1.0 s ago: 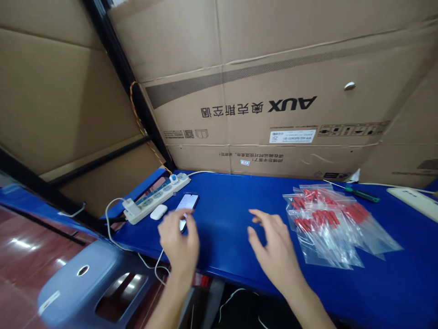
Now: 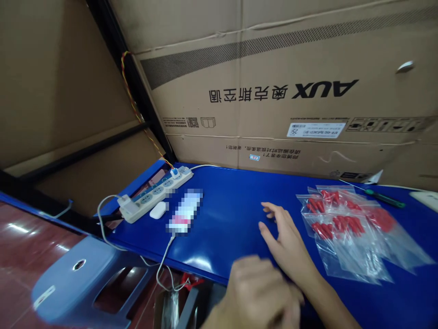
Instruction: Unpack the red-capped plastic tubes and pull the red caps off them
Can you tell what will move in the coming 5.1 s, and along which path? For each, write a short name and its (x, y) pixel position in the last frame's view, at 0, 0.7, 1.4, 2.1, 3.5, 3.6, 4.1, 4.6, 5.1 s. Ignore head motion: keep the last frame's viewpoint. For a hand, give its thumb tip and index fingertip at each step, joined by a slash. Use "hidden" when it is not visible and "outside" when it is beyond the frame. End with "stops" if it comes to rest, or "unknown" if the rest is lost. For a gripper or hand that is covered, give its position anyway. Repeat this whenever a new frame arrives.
pile of zip bags with red-capped tubes: (356, 230) (356, 223) (345, 227) (243, 204) (230, 207) stops
left hand: (299, 316)/(306, 317) (294, 218)/(295, 201) (335, 233)/(330, 201) (226, 203)/(234, 189) (302, 174)/(293, 186) (299, 173)/(292, 188) (306, 176)/(300, 189) (306, 175)/(296, 184) (307, 179)/(296, 191)
right hand: (264, 223)/(262, 205) (322, 222)/(337, 205) (353, 196)/(358, 192) (254, 192)/(254, 186) (308, 185)/(297, 183) (307, 186)/(297, 183) (306, 185)/(299, 186) (305, 186)/(304, 183) (305, 185)/(305, 188)

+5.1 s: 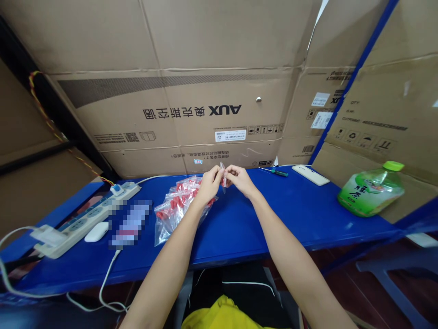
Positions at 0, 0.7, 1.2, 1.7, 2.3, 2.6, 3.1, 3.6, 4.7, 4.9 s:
clear zip bag: (222, 178) (225, 176) (222, 175) (221, 170) (209, 165) stops
bunch of red-capped tubes: hidden (226, 177) (225, 175) (224, 172) (212, 171) (212, 172) (213, 173) (215, 175) stops
left hand: (224, 170)/(221, 180) (222, 173)/(220, 181) (223, 173)/(223, 179) (217, 170)/(219, 176) (207, 165)/(208, 162) (207, 165)/(204, 159) (205, 162)/(210, 158) (208, 165)/(212, 163) (206, 168)/(207, 167) (202, 167)/(205, 168)
right hand: (222, 173)/(226, 176) (233, 176)/(235, 179) (227, 177)/(220, 170) (224, 177)/(221, 170) (219, 176)/(220, 165) (217, 176)/(218, 172) (216, 180)/(218, 174) (214, 182)/(215, 178) stops

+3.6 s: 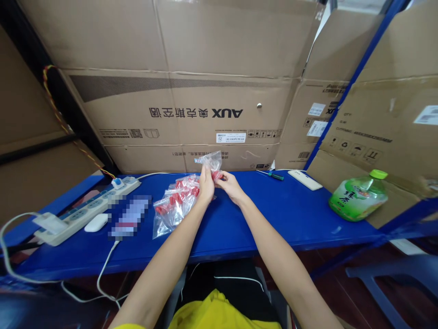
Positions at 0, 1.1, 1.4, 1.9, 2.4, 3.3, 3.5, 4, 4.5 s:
clear zip bag: (211, 164) (210, 166) (209, 163) (210, 163) (210, 165) (209, 167) (212, 168) (217, 174) (218, 184)
bunch of red-capped tubes: (215, 174) (215, 177) (216, 175) (220, 175) (226, 188) (231, 189) stops
left hand: (209, 164)/(212, 162) (206, 166)/(207, 166) (203, 166)/(205, 167) (205, 165)/(206, 171) unknown
right hand: (213, 181)/(214, 177) (211, 182)/(213, 179) (213, 180)/(214, 178) (222, 170)/(223, 171) (228, 187)/(227, 186) (224, 170)/(222, 169) (223, 170)/(223, 171) (231, 165)/(228, 164) (225, 169)/(224, 166)

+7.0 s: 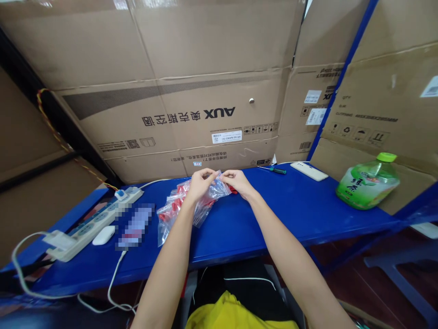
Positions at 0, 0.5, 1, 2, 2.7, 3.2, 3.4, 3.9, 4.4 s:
pile of zip bags with red-capped tubes: (177, 208) (177, 208) (177, 208) (177, 208) (177, 208) (177, 208) (183, 205) (188, 193) (189, 192)
clear zip bag: (217, 187) (218, 190) (216, 192) (214, 186) (217, 193) (218, 187) (219, 187) (201, 225) (186, 237)
left hand: (220, 173)/(218, 177) (221, 174)/(219, 178) (221, 174)/(219, 179) (217, 171)/(214, 175) (218, 171)/(218, 179) (204, 170)/(209, 178) (204, 199)/(196, 186) (202, 199)/(195, 183) (174, 195)/(171, 189)
right hand: (217, 179)/(220, 179) (217, 179)/(220, 180) (218, 178)/(220, 179) (222, 175)/(224, 176) (219, 174)/(222, 181) (224, 167)/(232, 181) (225, 166)/(232, 182) (208, 209)/(218, 212) (192, 222)/(196, 209)

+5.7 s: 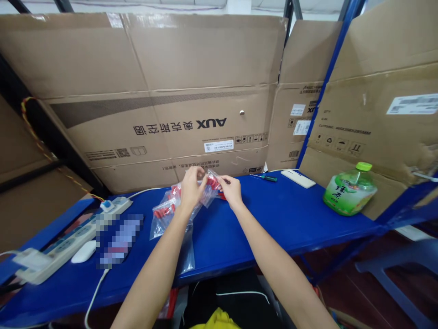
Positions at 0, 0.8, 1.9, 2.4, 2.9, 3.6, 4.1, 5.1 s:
clear zip bag: (209, 187) (210, 187) (213, 185) (202, 176) (202, 182) (203, 181) (202, 181) (192, 179)
left hand: (208, 176)/(206, 174) (209, 181)/(208, 187) (209, 180)/(210, 183) (204, 175)/(201, 178) (204, 176)/(204, 182) (206, 179)/(200, 177) (197, 176)/(193, 177) (181, 180)/(178, 179)
right hand: (217, 177)/(215, 180) (209, 185)/(213, 188) (213, 187)/(212, 180) (208, 191)/(209, 182) (209, 192)/(213, 191) (209, 195)/(213, 193) (211, 191)/(213, 191) (223, 187)/(226, 189)

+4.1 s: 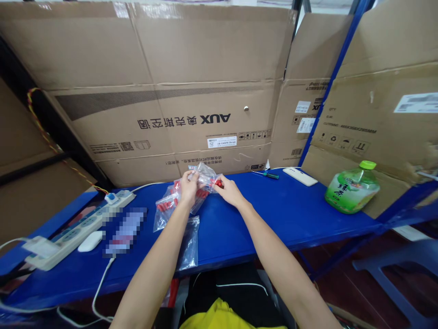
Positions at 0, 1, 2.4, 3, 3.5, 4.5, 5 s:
clear zip bag: (205, 176) (195, 174) (199, 170) (210, 178) (210, 180) (211, 189) (212, 189)
bunch of red-capped tubes: (214, 182) (222, 180) (220, 190) (225, 191) stops
left hand: (200, 171)/(196, 172) (184, 174)/(181, 174) (191, 171)/(186, 173) (205, 171)/(202, 171) (199, 172)/(200, 173) (212, 177)/(214, 180) (214, 176)/(214, 180)
right hand: (214, 186)/(215, 186) (225, 183)/(228, 185) (223, 197)/(222, 189) (219, 175)/(220, 176) (222, 172)/(222, 173) (214, 186)/(211, 175) (216, 177)/(216, 177)

